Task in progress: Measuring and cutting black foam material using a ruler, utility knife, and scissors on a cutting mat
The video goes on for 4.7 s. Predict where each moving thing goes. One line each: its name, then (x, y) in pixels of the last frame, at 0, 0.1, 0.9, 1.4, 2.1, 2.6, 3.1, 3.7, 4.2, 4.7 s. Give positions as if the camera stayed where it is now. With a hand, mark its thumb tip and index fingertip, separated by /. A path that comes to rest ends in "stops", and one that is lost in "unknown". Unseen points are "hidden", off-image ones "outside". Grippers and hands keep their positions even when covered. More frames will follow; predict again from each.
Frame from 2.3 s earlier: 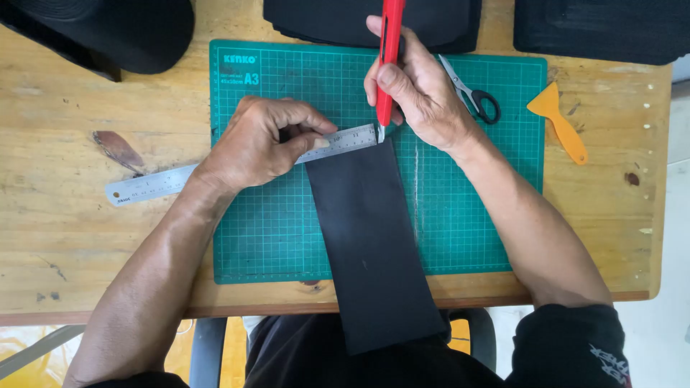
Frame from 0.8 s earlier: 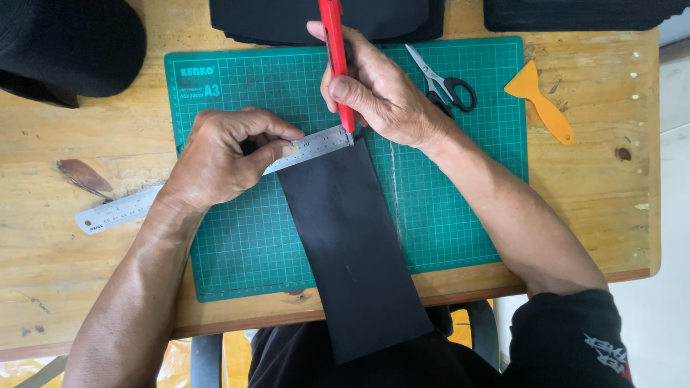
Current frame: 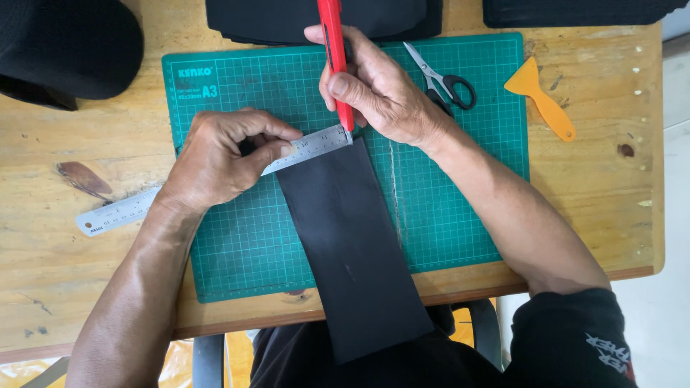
steel ruler: (215, 179) (214, 179) (204, 176) (192, 169) stops
red utility knife: (336, 59) (336, 59) (335, 60) (335, 61) (325, 65) (326, 67) (353, 43) (387, 111) (392, 118) (392, 118)
black foam piece: (351, 250) (351, 250) (351, 250) (351, 250) (351, 250) (351, 250) (351, 250) (352, 254) (339, 261) (336, 259)
left hand: (293, 145)/(299, 136) (293, 146)/(299, 137) (279, 139)/(292, 131) (373, 245)/(374, 194) (373, 269)/(388, 197) (373, 269)/(388, 197) (373, 271)/(388, 198) (334, 172)/(330, 133) (316, 164)/(336, 167) (318, 155)/(329, 170)
right hand: (333, 83)/(308, 31) (333, 83)/(309, 31) (326, 90)/(313, 60) (328, 97)/(312, 62) (324, 120)/(304, 75) (324, 124)/(308, 76) (332, 94)/(325, 43) (382, 140)/(381, 89) (340, 159)/(338, 152) (330, 158)/(330, 160)

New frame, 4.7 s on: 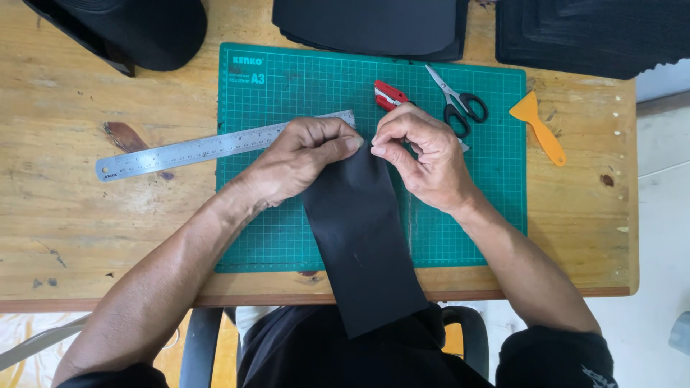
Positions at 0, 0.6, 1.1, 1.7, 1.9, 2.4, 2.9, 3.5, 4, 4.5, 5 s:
steel ruler: (226, 144) (226, 144) (228, 147) (222, 142) (223, 141) (202, 117) (196, 105) (366, 205) (345, 172) (351, 186) (352, 186)
black foam piece: (361, 234) (365, 217) (370, 210) (368, 214) (368, 216) (367, 216) (367, 215) (366, 214) (349, 201) stops
left hand: (355, 140)/(363, 154) (334, 115)/(334, 104) (294, 137)/(304, 118) (279, 104)/(265, 88) (281, 103)/(262, 87) (244, 75)/(213, 60) (195, 11)/(188, 23) (354, 176)/(359, 140) (325, 135)/(322, 84) (342, 157)/(343, 119) (358, 160)/(342, 124)
right hand: (369, 140)/(370, 141) (385, 120)/(385, 116) (401, 118)/(403, 109) (389, 130)/(386, 124) (391, 131)/(384, 132) (386, 133)/(383, 119) (387, 127)/(390, 129) (385, 125)/(376, 127) (368, 109)/(358, 103) (358, 112)/(357, 104) (359, 113)/(356, 103)

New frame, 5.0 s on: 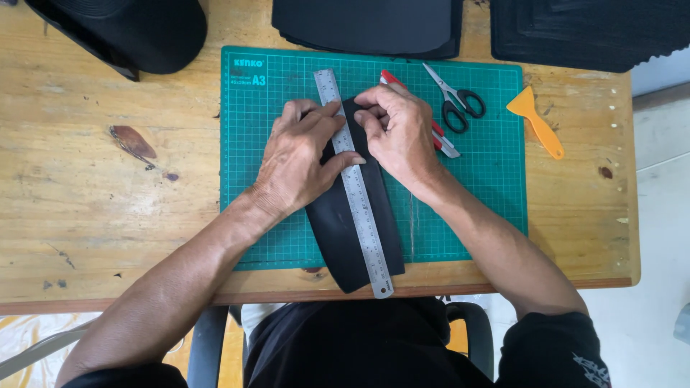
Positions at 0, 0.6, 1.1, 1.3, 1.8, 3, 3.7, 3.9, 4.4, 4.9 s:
steel ruler: (354, 183) (354, 181) (355, 176) (356, 179) (345, 166) stops
black foam piece: (347, 195) (344, 194) (343, 192) (342, 193) (331, 174) stops
left hand: (359, 157)/(343, 122) (353, 186)/(343, 133) (355, 220)/(346, 124) (356, 219)/(345, 123) (344, 198)/(337, 109) (360, 218)/(342, 114) (361, 219)/(335, 110) (363, 219)/(336, 109) (359, 223)/(339, 110) (362, 207)/(341, 113)
right hand: (359, 111)/(356, 101) (358, 114)/(359, 101) (396, 287)/(399, 268) (396, 274)/(401, 262) (378, 247)/(385, 243) (389, 249)/(392, 245) (348, 95)/(352, 80) (351, 86)/(343, 84) (350, 90)/(344, 83) (350, 115)/(351, 100)

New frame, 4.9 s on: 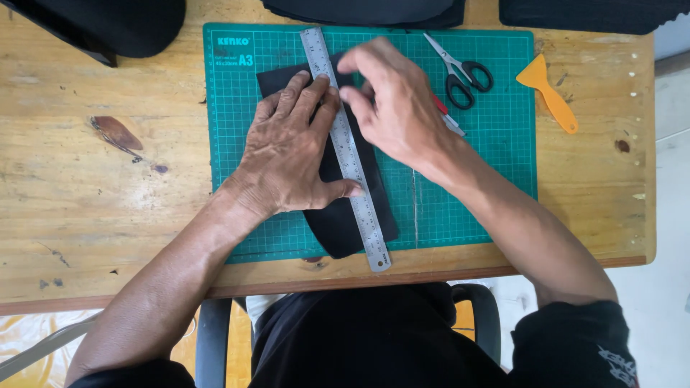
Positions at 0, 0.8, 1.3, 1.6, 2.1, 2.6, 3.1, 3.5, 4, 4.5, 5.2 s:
left hand: (362, 191)/(335, 90) (365, 215)/(336, 101) (363, 206)/(336, 106) (363, 208)/(336, 109) (364, 209)/(336, 112) (363, 210)/(337, 111) (365, 208)/(338, 110) (365, 213)/(339, 117) (369, 218)/(339, 119) (364, 218)/(339, 124) (362, 211)/(338, 126)
right hand: (344, 91)/(344, 74) (387, 227)/(392, 225) (386, 228)/(393, 229) (390, 220)/(388, 204) (340, 61)/(344, 48) (337, 68)/(336, 54) (389, 237)/(396, 233) (384, 228)/(391, 227) (382, 231)/(391, 226) (365, 74)/(370, 72) (333, 61)/(338, 60)

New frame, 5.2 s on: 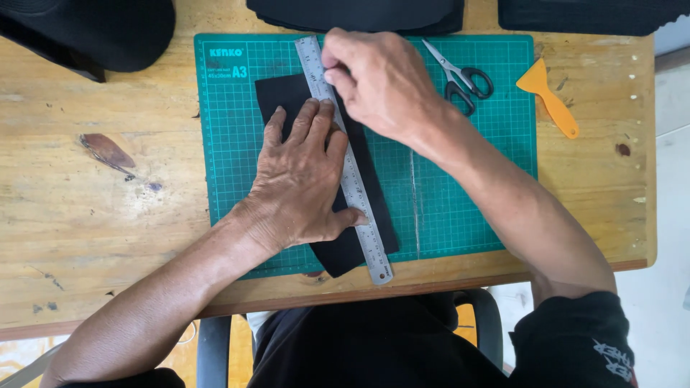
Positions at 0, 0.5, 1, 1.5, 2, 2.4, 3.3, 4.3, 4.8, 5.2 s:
red utility knife: (419, 95) (419, 95) (419, 95) (419, 95) (419, 95) (419, 95) (442, 101) (358, 117) stops
right hand: (330, 70)/(334, 70) (340, 65)/(336, 52) (340, 63)/(339, 67) (333, 83)/(334, 61) (391, 240)/(399, 238) (416, 138)/(414, 139) (455, 62)/(461, 84) (355, 153)/(361, 91) (355, 149)/(358, 91) (348, 149)/(353, 85)

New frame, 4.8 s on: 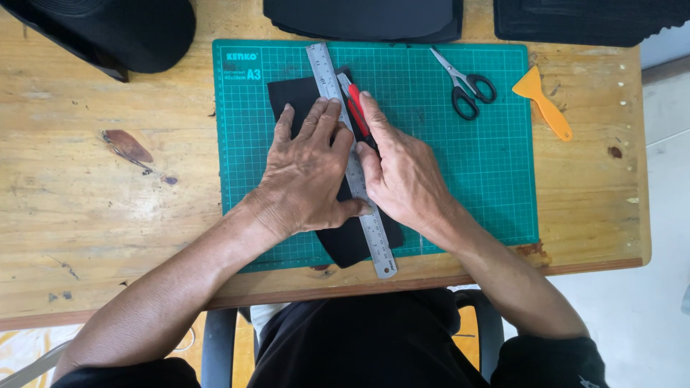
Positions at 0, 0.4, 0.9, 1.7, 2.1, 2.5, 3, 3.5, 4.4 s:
red utility knife: (363, 121) (360, 122) (359, 122) (355, 122) (357, 127) (359, 141) (369, 166) (378, 193) (399, 257)
right hand: (361, 147)/(365, 93) (355, 147)/(361, 87) (353, 149)/(360, 90) (355, 152)/(353, 91) (360, 163)/(354, 98) (358, 175)/(358, 113) (364, 198)/(366, 140) (372, 226)/(374, 168) (395, 291)/(396, 237)

